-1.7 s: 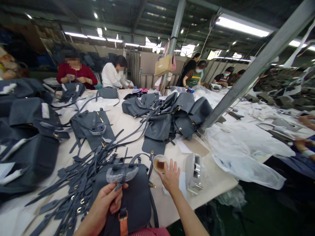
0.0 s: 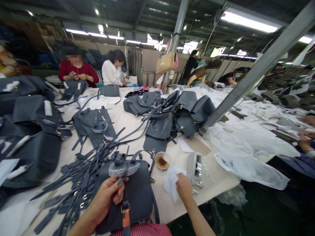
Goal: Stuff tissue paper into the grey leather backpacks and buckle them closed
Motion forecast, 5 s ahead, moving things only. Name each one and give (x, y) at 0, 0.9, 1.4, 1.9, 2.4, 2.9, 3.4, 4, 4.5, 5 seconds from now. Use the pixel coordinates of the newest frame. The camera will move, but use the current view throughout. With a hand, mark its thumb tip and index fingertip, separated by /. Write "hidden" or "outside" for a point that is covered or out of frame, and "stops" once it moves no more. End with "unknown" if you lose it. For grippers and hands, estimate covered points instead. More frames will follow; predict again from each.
grey leather backpack: (125, 193) (126, 192) (126, 189) (125, 191) (117, 191) (107, 194) (107, 198) (112, 196) (113, 193) (114, 192)
white tissue paper sheet: (173, 182) (172, 181) (172, 180) (174, 183) (150, 191) (131, 206) (125, 214) (118, 213) (120, 213) (125, 217)
left hand: (124, 181)/(126, 182) (123, 180)/(124, 184) (124, 179)/(125, 182) (124, 178)/(126, 181) (131, 183)/(133, 177) (127, 185)/(130, 182) (117, 191)/(118, 183) (115, 191)/(114, 180) (113, 205)/(121, 196) (128, 192)/(126, 198)
right hand: (179, 181)/(176, 180) (175, 178)/(174, 177) (176, 176)/(174, 177) (176, 169)/(177, 172) (154, 182)/(150, 183) (146, 185)/(148, 175) (130, 201)/(130, 194) (118, 206)/(121, 186) (122, 207)/(125, 188) (124, 205)/(128, 187)

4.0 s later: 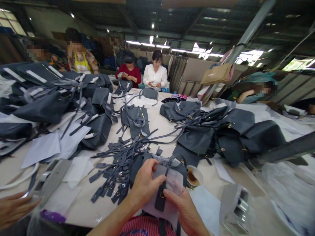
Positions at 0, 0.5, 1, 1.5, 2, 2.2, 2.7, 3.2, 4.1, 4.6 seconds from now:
white tissue paper sheet: (164, 195) (167, 197) (170, 203) (180, 194) (176, 194) (175, 191) (181, 190) (181, 195) (160, 189) (159, 182)
left hand: (160, 177)/(159, 168) (160, 187)/(166, 183) (174, 183)/(169, 188) (179, 176)/(169, 179) (177, 179)/(172, 182) (175, 181)/(173, 180) (176, 177)/(173, 175) (175, 176)/(174, 174) (165, 172)/(163, 177) (158, 169)/(158, 171)
right hand: (166, 190)/(163, 176) (169, 192)/(167, 179) (170, 192)/(168, 180) (191, 206)/(191, 202) (175, 186)/(173, 193) (174, 187)/(176, 181) (195, 211)/(199, 195) (185, 208)/(182, 199) unknown

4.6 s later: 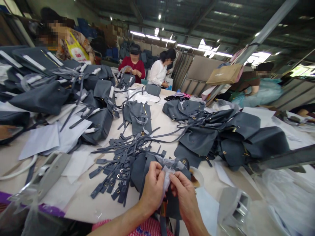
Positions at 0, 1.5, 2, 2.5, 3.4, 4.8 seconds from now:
grey leather backpack: (160, 184) (172, 187) (170, 186) (168, 187) (159, 186) (156, 187)
white tissue paper sheet: (165, 186) (163, 193) (163, 192) (164, 194) (163, 191) (157, 198)
left hand: (164, 171)/(163, 173) (175, 178)/(169, 175) (174, 178)/(170, 174) (172, 173)/(169, 176) (166, 178)/(164, 169) (166, 178)/(158, 176)
right hand: (170, 174)/(171, 183) (238, 200)/(230, 197) (250, 215)/(252, 216) unknown

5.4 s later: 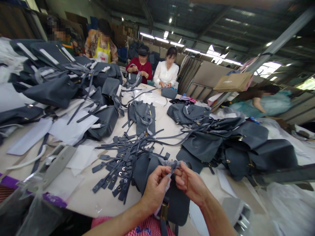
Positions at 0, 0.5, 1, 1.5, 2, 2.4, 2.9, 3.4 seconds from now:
left hand: (171, 177)/(170, 174) (169, 176)/(173, 178) (169, 177)/(175, 181) (168, 175)/(174, 174) (172, 176)/(164, 177) stops
right hand: (179, 161)/(173, 168) (173, 173)/(170, 170) (171, 169)/(170, 170) (171, 164)/(169, 166) (171, 171)/(169, 167) (173, 168)/(171, 166) (176, 168)/(178, 167) unknown

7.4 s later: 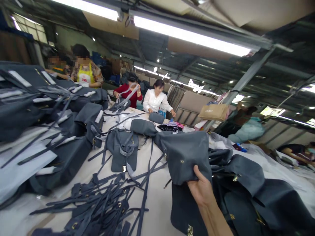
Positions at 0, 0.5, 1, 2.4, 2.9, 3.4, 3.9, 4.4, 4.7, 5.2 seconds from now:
grey leather backpack: (188, 161) (127, 215) hidden outside outside outside outside outside outside outside
right hand: (194, 162)/(195, 157) (113, 228)/(111, 216) outside outside outside outside outside outside outside outside

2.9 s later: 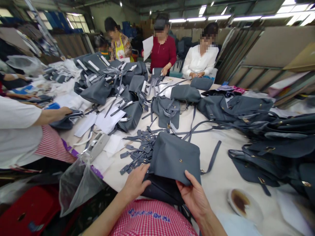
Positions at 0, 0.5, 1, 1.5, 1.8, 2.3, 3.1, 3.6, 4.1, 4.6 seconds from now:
left hand: (147, 181)/(149, 168) (148, 175)/(148, 174) (141, 168)/(141, 166) (145, 164)/(148, 168) (129, 167)/(134, 165) (153, 179)/(151, 180) (149, 159)/(152, 156) (153, 188)/(161, 173) (164, 176)/(160, 181) (162, 154)/(162, 158)
right hand: (185, 171)/(187, 166) (157, 180)/(151, 174) (147, 169)/(145, 173) (147, 166)/(149, 171) (149, 163)/(150, 167) (153, 161)/(151, 157) (187, 184)/(186, 188) (184, 183)/(184, 187) (181, 181)/(174, 173) (173, 170)/(168, 169)

